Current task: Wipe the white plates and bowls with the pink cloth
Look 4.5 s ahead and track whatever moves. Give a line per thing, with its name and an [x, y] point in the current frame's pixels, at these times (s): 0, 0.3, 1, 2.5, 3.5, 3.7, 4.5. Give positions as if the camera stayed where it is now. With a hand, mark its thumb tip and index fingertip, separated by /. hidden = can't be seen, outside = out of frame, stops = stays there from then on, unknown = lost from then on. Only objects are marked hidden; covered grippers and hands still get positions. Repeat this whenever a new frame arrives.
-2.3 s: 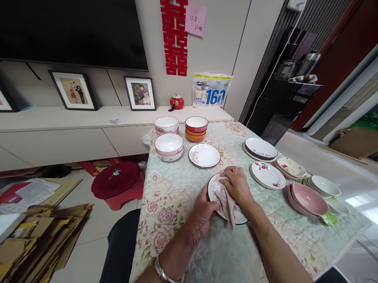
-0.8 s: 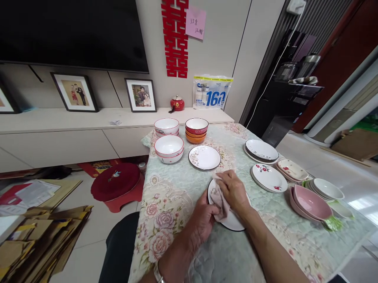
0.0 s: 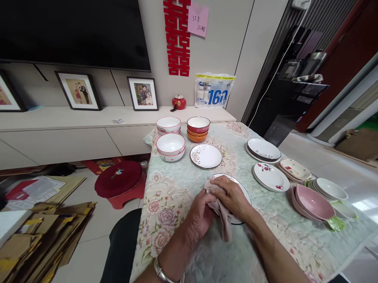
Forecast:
white floral plate with dark rim: [229, 199] [226, 198] [225, 196] [225, 196] [219, 191] stops
pink cloth: [221, 211] [235, 214] [232, 214] [225, 198] [233, 204] [228, 200] [222, 206]
left hand: [217, 198]/[220, 189] [209, 183]/[219, 182] [208, 185]/[216, 184] [212, 188]/[213, 186] [216, 193]/[211, 180] [216, 195]/[212, 179] [212, 206]/[213, 184]
right hand: [214, 190]/[209, 184] [224, 199]/[216, 194] [221, 198]/[216, 197] [225, 178]/[222, 176] [232, 183]/[229, 181] [228, 176]/[225, 174] [217, 183]/[213, 181]

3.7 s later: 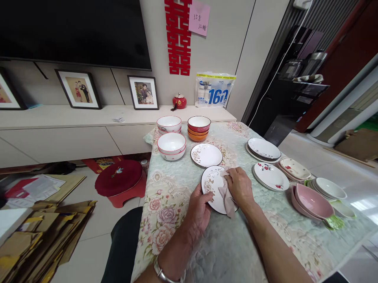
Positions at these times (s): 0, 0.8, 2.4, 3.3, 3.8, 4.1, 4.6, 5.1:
white floral plate with dark rim: [220, 190] [220, 192] [227, 190] [222, 187] [222, 197] [225, 202] stops
pink cloth: [228, 199] [222, 205] [239, 199] [246, 189] [242, 174] [244, 178] [222, 176] [213, 180]
left hand: [217, 193]/[213, 178] [213, 205]/[213, 183] [211, 197]/[225, 185] [211, 187]/[210, 172] [214, 193]/[212, 183] [217, 197]/[216, 185] [214, 203]/[216, 184] [216, 206]/[218, 188]
right hand: [228, 175]/[226, 173] [217, 182]/[213, 180] [235, 172]/[233, 175] [237, 178]/[234, 170] [245, 172]/[247, 159] [249, 173]/[252, 162] [226, 178]/[222, 172] [216, 184]/[211, 184]

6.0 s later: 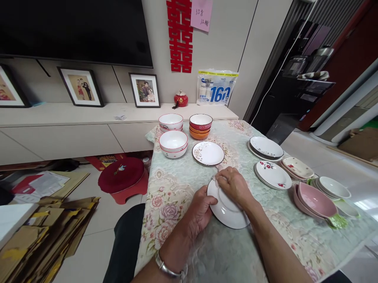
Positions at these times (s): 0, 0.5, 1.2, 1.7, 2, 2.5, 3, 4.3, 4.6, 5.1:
white floral plate with dark rim: [229, 202] [223, 193] [230, 203] [223, 193] [232, 204] [232, 206] [230, 200] stops
pink cloth: [217, 178] [238, 170] [224, 178] [220, 180] [230, 174] [216, 179] [239, 172] [221, 171] stops
left hand: [219, 204]/[221, 188] [220, 195]/[213, 176] [225, 202]/[222, 182] [220, 197]/[217, 179] [224, 206]/[224, 185] [225, 207]/[225, 186] [222, 198]/[220, 182] [225, 206]/[219, 179] stops
right hand: [221, 177]/[217, 180] [238, 175]/[235, 175] [230, 181]/[223, 179] [222, 187]/[217, 186] [236, 176]/[232, 179] [220, 182]/[216, 181] [242, 173]/[241, 170] [227, 175]/[223, 175] stops

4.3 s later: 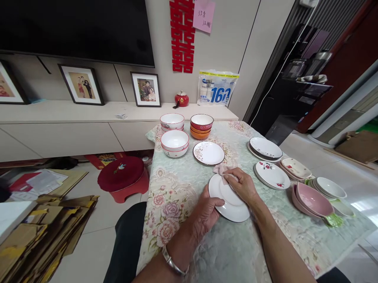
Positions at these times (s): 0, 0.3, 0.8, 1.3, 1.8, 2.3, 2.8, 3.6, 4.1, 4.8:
white floral plate with dark rim: [229, 197] [229, 197] [229, 198] [229, 197] [229, 197] [227, 197] [227, 198] [228, 198] [218, 189] [228, 198]
pink cloth: [221, 171] [221, 171] [222, 171] [222, 171] [222, 171] [212, 173] [201, 179] [216, 169] [226, 169] [222, 170]
left hand: [225, 205]/[219, 179] [225, 204]/[220, 178] [225, 205]/[221, 181] [225, 204]/[220, 180] [225, 202]/[218, 179] [226, 201]/[218, 176] [220, 202]/[218, 182] [222, 201]/[219, 182] [219, 190]/[209, 174] [226, 201]/[221, 179]
right hand: [227, 175]/[223, 175] [226, 175]/[223, 174] [226, 175]/[223, 174] [226, 175]/[223, 174] [226, 175]/[223, 173] [216, 181]/[211, 186] [204, 182]/[205, 187] [219, 176]/[216, 179] [230, 172]/[229, 176] [225, 172]/[223, 175]

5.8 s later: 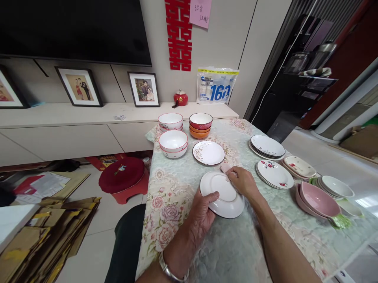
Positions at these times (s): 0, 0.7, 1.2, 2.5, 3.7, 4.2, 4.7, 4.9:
white floral plate with dark rim: [222, 194] [228, 201] [229, 201] [222, 193] [228, 201] [231, 203] stops
pink cloth: [225, 169] [218, 171] [207, 181] [214, 177] [215, 174] [225, 170] [214, 175] [225, 170]
left hand: [222, 193]/[213, 176] [227, 202]/[222, 180] [229, 202]/[224, 185] [218, 198]/[216, 176] [225, 200]/[221, 183] [227, 203]/[223, 184] [228, 202]/[224, 185] [224, 201]/[222, 183]
right hand: [230, 172]/[228, 175] [222, 174]/[221, 178] [208, 188]/[208, 193] [219, 181]/[218, 183] [219, 178]/[219, 182] [229, 172]/[230, 178] [217, 179]/[216, 182] [230, 173]/[230, 178]

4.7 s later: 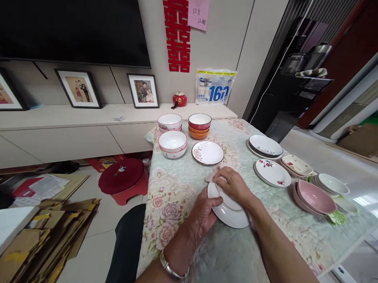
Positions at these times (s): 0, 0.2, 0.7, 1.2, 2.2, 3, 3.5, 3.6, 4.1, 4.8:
white floral plate with dark rim: [230, 202] [231, 201] [225, 195] [230, 201] [231, 202] [225, 195] [224, 195] [225, 195] [225, 195] [229, 203]
pink cloth: [213, 175] [224, 169] [226, 168] [214, 172] [217, 173] [223, 168] [215, 179] [226, 177] [217, 180] [214, 178]
left hand: [226, 200]/[223, 184] [223, 199]/[221, 181] [222, 197]/[215, 177] [226, 203]/[222, 182] [226, 204]/[223, 184] [219, 196]/[215, 176] [218, 199]/[215, 176] [217, 199]/[215, 176] [218, 199]/[216, 177] [221, 204]/[222, 185]
right hand: [216, 178]/[216, 182] [229, 172]/[229, 177] [229, 170]/[230, 175] [218, 176]/[218, 179] [219, 177]/[220, 181] [226, 172]/[225, 174] [220, 184]/[214, 183] [227, 177]/[224, 176] [219, 182]/[216, 181] [216, 180]/[215, 184]

